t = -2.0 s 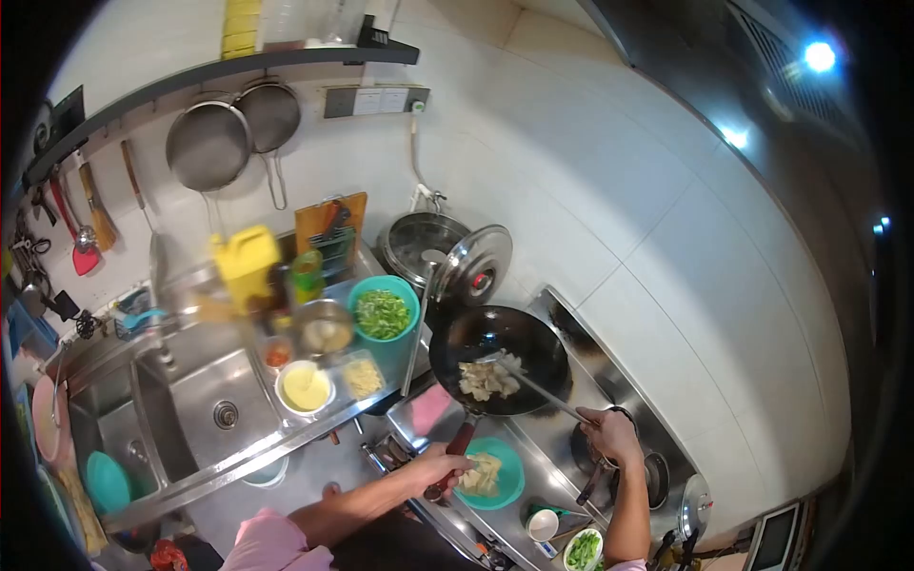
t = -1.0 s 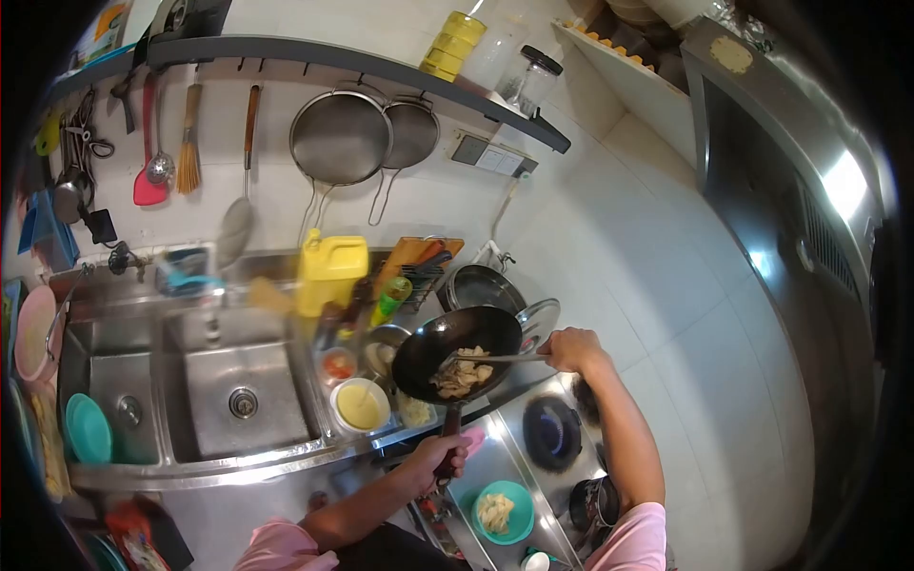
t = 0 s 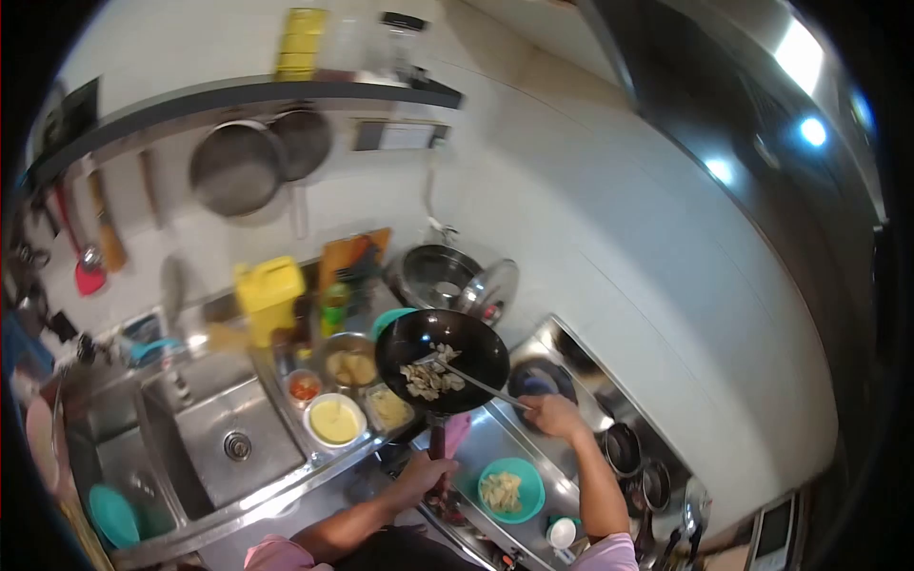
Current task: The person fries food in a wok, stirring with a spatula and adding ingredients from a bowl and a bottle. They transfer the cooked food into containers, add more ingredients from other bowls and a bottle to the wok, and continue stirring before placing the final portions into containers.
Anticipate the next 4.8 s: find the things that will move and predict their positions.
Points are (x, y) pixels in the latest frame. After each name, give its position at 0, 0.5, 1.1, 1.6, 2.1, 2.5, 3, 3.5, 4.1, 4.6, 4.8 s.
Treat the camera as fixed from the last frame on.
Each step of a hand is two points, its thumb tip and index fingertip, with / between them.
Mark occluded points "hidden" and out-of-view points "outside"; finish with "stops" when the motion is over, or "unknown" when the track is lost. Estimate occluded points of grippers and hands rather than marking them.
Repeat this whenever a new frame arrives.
black wok with red-brown handle: (441, 363) (544, 378) (549, 386) stops
long metal ladle: (476, 383) (594, 418) (574, 403) (573, 419) (575, 416) (600, 431) (613, 432) (581, 420) (583, 405) (596, 408) (582, 401)
teal plastic bowl: (510, 491) (510, 491) (510, 491) (502, 484) (530, 369) (585, 359) (591, 338) (496, 403) (504, 464) (516, 458) (516, 458)
left hand: (456, 464)/(448, 472) (539, 441)/(532, 440) (522, 418)/(517, 432) (468, 491)/(467, 489) (484, 388)/(485, 375) (548, 360)/(563, 336) (556, 343)/(561, 324) (443, 423)/(442, 404) (465, 478)/(460, 473) (445, 473)/(436, 448) (453, 467)/(441, 444)
right hand: (527, 415)/(523, 401) (608, 458)/(607, 454) (574, 436)/(571, 432) (580, 448)/(574, 448) (573, 447)/(572, 445) (592, 463)/(593, 459) (611, 465)/(611, 462) (583, 453)/(582, 452) (586, 434)/(586, 433) (609, 421)/(608, 424) (584, 422)/(581, 424)

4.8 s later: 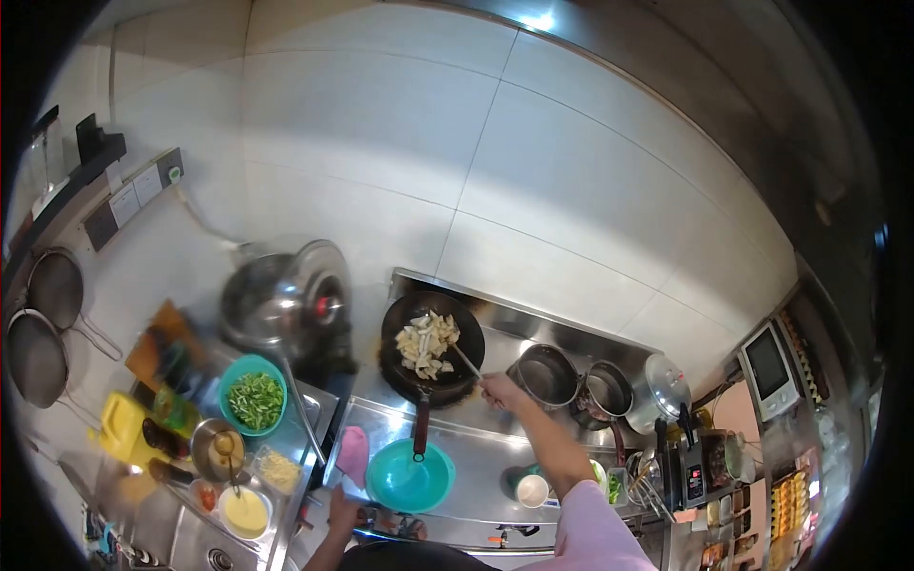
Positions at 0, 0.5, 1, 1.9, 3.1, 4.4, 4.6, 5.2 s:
long metal ladle: (466, 360) (488, 356) (454, 365) (463, 359) (455, 378) (467, 381) (456, 376) (484, 376)
left hand: (363, 507)/(343, 484) (361, 501)/(342, 481) (355, 502)/(340, 482) (429, 434)/(422, 434) (425, 435)/(417, 430) stops
right hand: (482, 382)/(479, 386) (526, 365)/(530, 368) (468, 391)/(466, 394) (494, 401)/(492, 389) (478, 415)/(477, 404) (512, 419)/(507, 412) (481, 411)/(480, 404) (502, 403)/(499, 405)

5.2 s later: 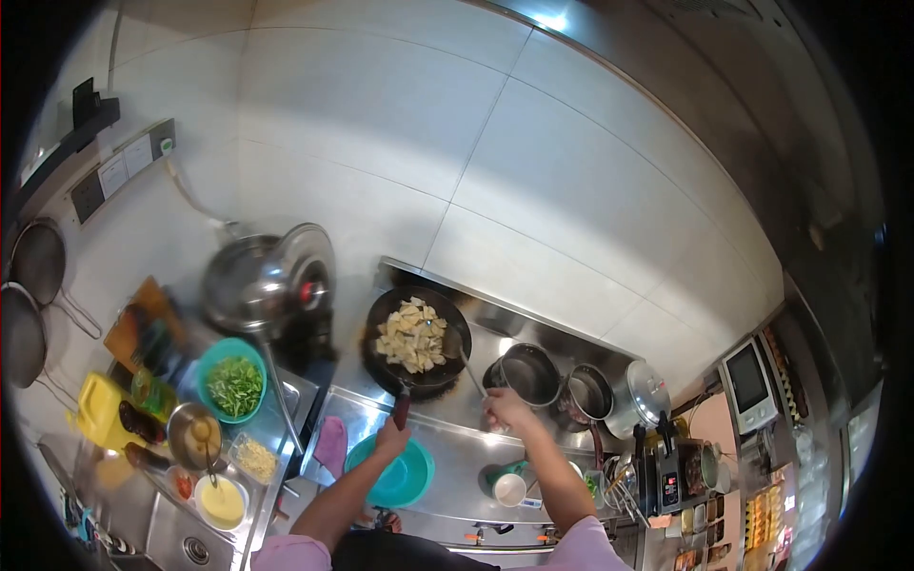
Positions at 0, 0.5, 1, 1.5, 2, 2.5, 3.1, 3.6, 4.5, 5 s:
long metal ladle: (470, 373) (442, 329) (459, 378) (434, 370) (445, 374) (453, 373) (465, 382) (464, 386) (488, 410) (463, 409)
left hand: (405, 429)/(396, 423) (408, 431)/(398, 425) (414, 432)/(406, 427) (400, 445)/(395, 441) (381, 480)/(379, 470) (377, 493)/(374, 484) (370, 504)/(365, 495) (377, 486)/(374, 482) (432, 388)/(424, 390) (397, 442)/(390, 438)
right hand: (487, 401)/(484, 403) (454, 351)/(453, 353) (491, 414)/(488, 406) (451, 408)/(449, 398) (465, 408)/(463, 400) (466, 410)/(466, 403) (483, 417)/(481, 411) (474, 430)/(474, 415) (490, 456)/(494, 437) (466, 468)/(472, 450)

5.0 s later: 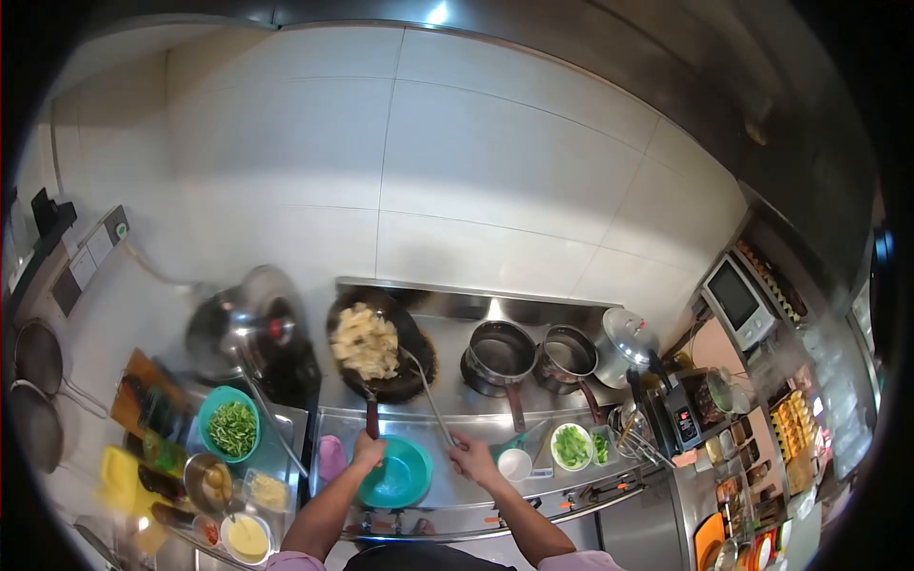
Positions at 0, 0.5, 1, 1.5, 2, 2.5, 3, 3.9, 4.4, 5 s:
long metal ladle: (428, 394) (416, 390) (401, 376) (395, 401) (395, 401) (395, 401) (395, 401) (395, 401) (382, 396) (432, 357)
teal plastic bowl: (394, 473) (394, 473) (394, 473) (394, 473) (412, 503) outside hidden hidden hidden hidden
left hand: (385, 442)/(378, 440) (367, 456)/(362, 450) (365, 437)/(358, 436) (354, 434)/(344, 431) (375, 517)/(372, 498) outside outside outside (370, 568)/(366, 563) (291, 529)/(296, 529)
right hand: (448, 450)/(451, 432) (439, 450)/(444, 430) (412, 415)/(416, 394) (467, 476)/(470, 469) (443, 533)/(437, 537) outside unknown

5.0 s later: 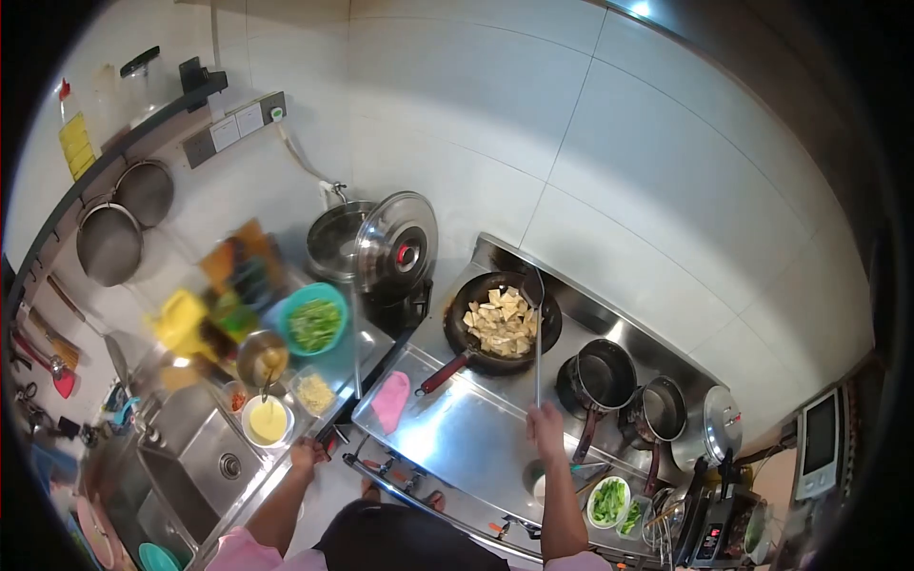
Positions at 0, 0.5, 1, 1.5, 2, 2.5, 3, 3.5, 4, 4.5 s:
long metal ladle: (538, 347) (430, 369) (339, 417) (347, 427) (343, 431) (337, 424) (333, 421) (335, 412) (404, 383) (550, 329)
dark sauce squeeze bottle: (211, 370) (211, 370) (211, 370) (211, 370) (211, 370) (211, 370) (211, 370) (211, 370) (205, 372) (193, 346)
left hand: (313, 435)/(317, 438) (314, 410)/(311, 411) (314, 417)/(309, 416) (317, 419)/(310, 417) (324, 417)/(317, 418) (313, 414)/(306, 414) (309, 415)/(303, 416) (228, 422)/(233, 425) (216, 371)/(200, 367) (212, 348)/(188, 345)
right hand: (531, 406)/(529, 409) (479, 434)/(474, 434) (396, 457)/(391, 438) (393, 472)/(390, 462) (383, 475)/(384, 457) (390, 473)/(385, 453) (392, 470)/(385, 450) (390, 466)/(381, 447) (436, 449)/(438, 439) (585, 344)/(586, 345)

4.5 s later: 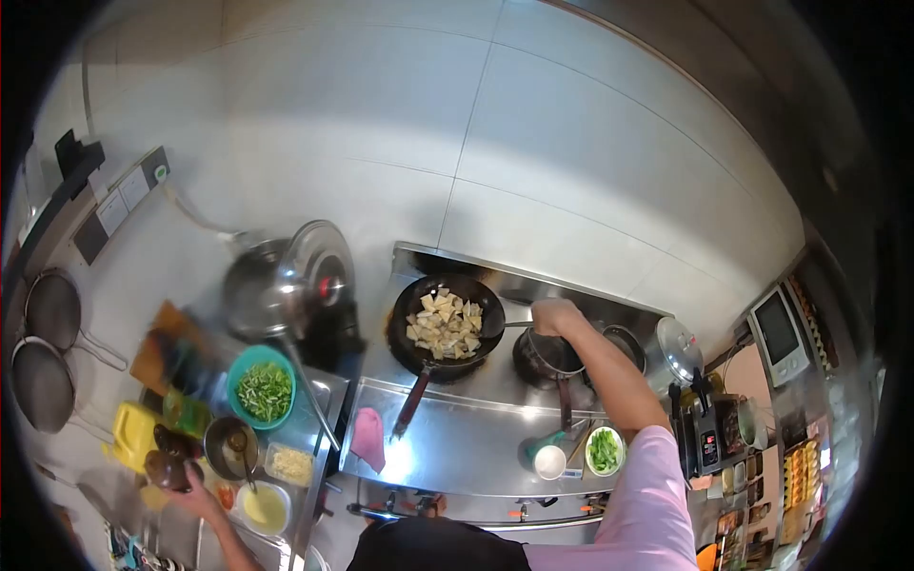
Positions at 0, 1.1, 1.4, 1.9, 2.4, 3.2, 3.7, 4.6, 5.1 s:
long metal ladle: (506, 325) (491, 360) (518, 345) (537, 346) (533, 345) (466, 359) (490, 323) (483, 334) (481, 334)
dark sauce squeeze bottle: (166, 470) (399, 332) (405, 334) (404, 328) (407, 334) (351, 375) (149, 474) (185, 477) (185, 477)
left hand: (184, 464)/(159, 469) (400, 354)/(386, 324) (402, 348)/(400, 325) (406, 329)/(402, 324) (407, 343)/(402, 329) (372, 392)/(333, 369) (158, 469)/(138, 476) (292, 448)/(277, 433) (439, 416)/(435, 416)
right hand: (545, 330)/(545, 331) (525, 398)/(522, 391) (539, 401)/(536, 381) (555, 397)/(556, 375) (553, 402)/(553, 379) (501, 386)/(498, 381) (527, 340)/(530, 346) (520, 323)/(527, 325) (511, 331)/(520, 332)

